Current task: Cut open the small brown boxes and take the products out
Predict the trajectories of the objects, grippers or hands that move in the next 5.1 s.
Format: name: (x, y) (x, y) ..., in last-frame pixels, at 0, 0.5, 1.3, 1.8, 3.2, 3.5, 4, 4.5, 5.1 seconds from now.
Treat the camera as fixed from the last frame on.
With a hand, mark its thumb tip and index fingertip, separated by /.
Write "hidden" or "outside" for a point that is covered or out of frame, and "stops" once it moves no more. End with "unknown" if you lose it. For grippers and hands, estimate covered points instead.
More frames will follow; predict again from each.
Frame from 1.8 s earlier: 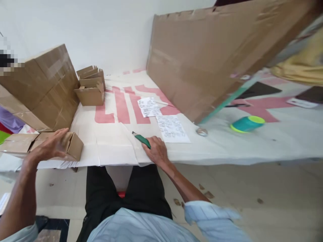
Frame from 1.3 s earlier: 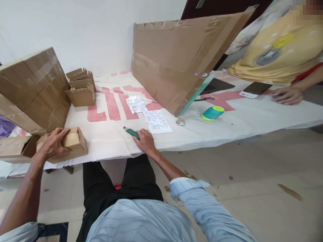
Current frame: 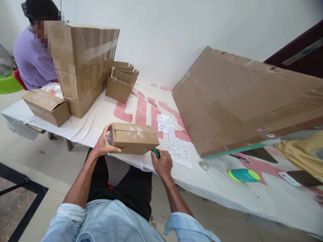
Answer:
small brown cardboard box: (134, 138) (132, 140) (127, 139) (125, 137) (126, 142) (127, 142) (127, 142) (130, 138) (130, 133)
left hand: (122, 151)/(111, 123) (117, 154)/(110, 129) (115, 152)/(111, 127) (114, 149)/(111, 126) (126, 148)/(120, 126) (126, 149)/(121, 127) (126, 149)/(122, 127) (127, 149)/(121, 125) (124, 144)/(118, 121)
right hand: (153, 152)/(154, 150) (153, 154)/(155, 152) (150, 152)/(152, 152) (151, 134)/(149, 130) (121, 133)/(120, 134) (122, 133)/(120, 134) (122, 133)/(120, 134) (123, 120)/(125, 124) (143, 122)/(144, 122)

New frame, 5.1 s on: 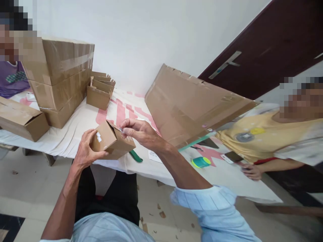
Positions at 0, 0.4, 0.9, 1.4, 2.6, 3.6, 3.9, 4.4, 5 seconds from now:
small brown cardboard box: (112, 141) (112, 140) (109, 137) (108, 138) (110, 138) (108, 138) (100, 138) stops
left hand: (107, 153)/(99, 131) (106, 150)/(98, 130) (98, 145)/(91, 126) (96, 146)/(91, 125) (98, 147)/(92, 127) (95, 147)/(90, 127) (92, 150)/(84, 134) stops
right hand: (121, 131)/(122, 131) (129, 132)/(130, 132) (176, 148)/(178, 150) (155, 152)/(154, 152) (159, 150)/(157, 154) (171, 144)/(167, 153) (168, 144)/(164, 152) (152, 161)/(152, 160) (153, 160)/(152, 161)

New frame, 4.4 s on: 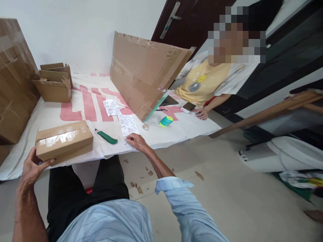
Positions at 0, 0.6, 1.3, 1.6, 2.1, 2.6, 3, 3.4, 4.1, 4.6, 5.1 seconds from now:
small brown cardboard box: (65, 142) (65, 142) (65, 142) (65, 142) (65, 142) (66, 142) (65, 143) (67, 142) (76, 143) (70, 149) (67, 151)
green utility knife: (107, 137) (107, 137) (107, 137) (107, 137) (107, 137) (107, 137) (107, 137) (107, 137) (107, 137) (107, 137) (109, 144)
left hand: (57, 161)/(46, 146) (57, 160)/(45, 148) (58, 159)/(45, 149) (57, 161)/(45, 147) (56, 162)/(45, 145) (57, 162)/(45, 146) (58, 160)/(44, 143) (59, 160)/(44, 141) (76, 159)/(56, 140) (62, 168)/(48, 149) (51, 164)/(42, 154)
right hand: (126, 141)/(127, 140) (126, 140)/(126, 141) (127, 128)/(126, 129) (127, 131)/(125, 130) (126, 131)/(124, 133) (126, 131)/(125, 133) (135, 123)/(133, 129) (134, 122)/(133, 130) (85, 137)/(83, 138) (84, 136)/(83, 136) (105, 140)/(109, 138)

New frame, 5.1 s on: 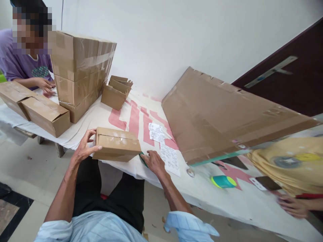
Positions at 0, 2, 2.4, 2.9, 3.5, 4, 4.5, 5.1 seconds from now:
green utility knife: (144, 159) (134, 133) (139, 135) (141, 133) (122, 130) (146, 134) (141, 132) (142, 133)
left hand: (102, 147)/(96, 136) (103, 144)/(102, 132) (103, 144)/(102, 132) (103, 144)/(103, 132) (104, 145)/(103, 131) (105, 144)/(105, 131) stops
right hand: (143, 153)/(145, 154) (131, 133)/(133, 135) (136, 134)/(137, 137) (142, 131)/(140, 133) (120, 130)/(122, 133) (146, 134)/(148, 136) (142, 131)/(139, 133) (143, 132)/(145, 134)

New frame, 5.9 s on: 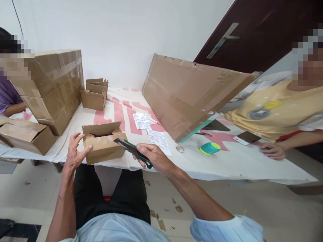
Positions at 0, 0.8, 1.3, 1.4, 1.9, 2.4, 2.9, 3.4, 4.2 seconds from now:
green utility knife: (134, 152) (134, 153) (134, 147) (135, 148) (140, 155) stops
left hand: (91, 145)/(87, 136) (92, 144)/(89, 151) (86, 134)/(88, 128) (84, 132)/(86, 127) (93, 154)/(87, 129) (94, 157)/(86, 131) (96, 158)/(87, 131) (96, 162)/(87, 131) (95, 159)/(86, 131)
right hand: (136, 145)/(136, 159) (139, 153)/(135, 157) (134, 143)/(132, 141) (125, 140)/(123, 134) (121, 159)/(119, 158) (121, 137)/(119, 132) (116, 143)/(113, 141) (113, 146)/(107, 144) (113, 150)/(103, 143)

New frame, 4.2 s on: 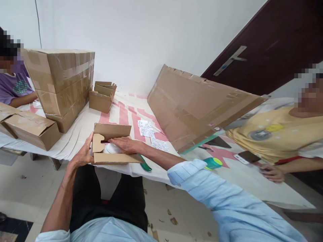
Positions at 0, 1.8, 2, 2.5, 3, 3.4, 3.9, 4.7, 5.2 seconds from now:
small brown cardboard box: (114, 145) (111, 143) (111, 143) (111, 143) (111, 143) (111, 143) (113, 146) (111, 138) (130, 132)
white and teal wipes pack: (112, 149) (113, 114) (115, 109) (131, 89) (139, 84) (113, 82) (104, 109) (108, 103) (114, 99)
left hand: (100, 159)/(93, 130) (109, 111)/(103, 103) (106, 100)/(102, 98) (107, 76)/(107, 75) unknown
right hand: (117, 152)/(108, 144) (124, 112)/(118, 112) (128, 109)/(121, 105) (147, 92)/(136, 85) (155, 90)/(147, 78) (135, 118)/(134, 109) (130, 130)/(127, 134) (132, 129)/(133, 133) (162, 121)/(162, 131)

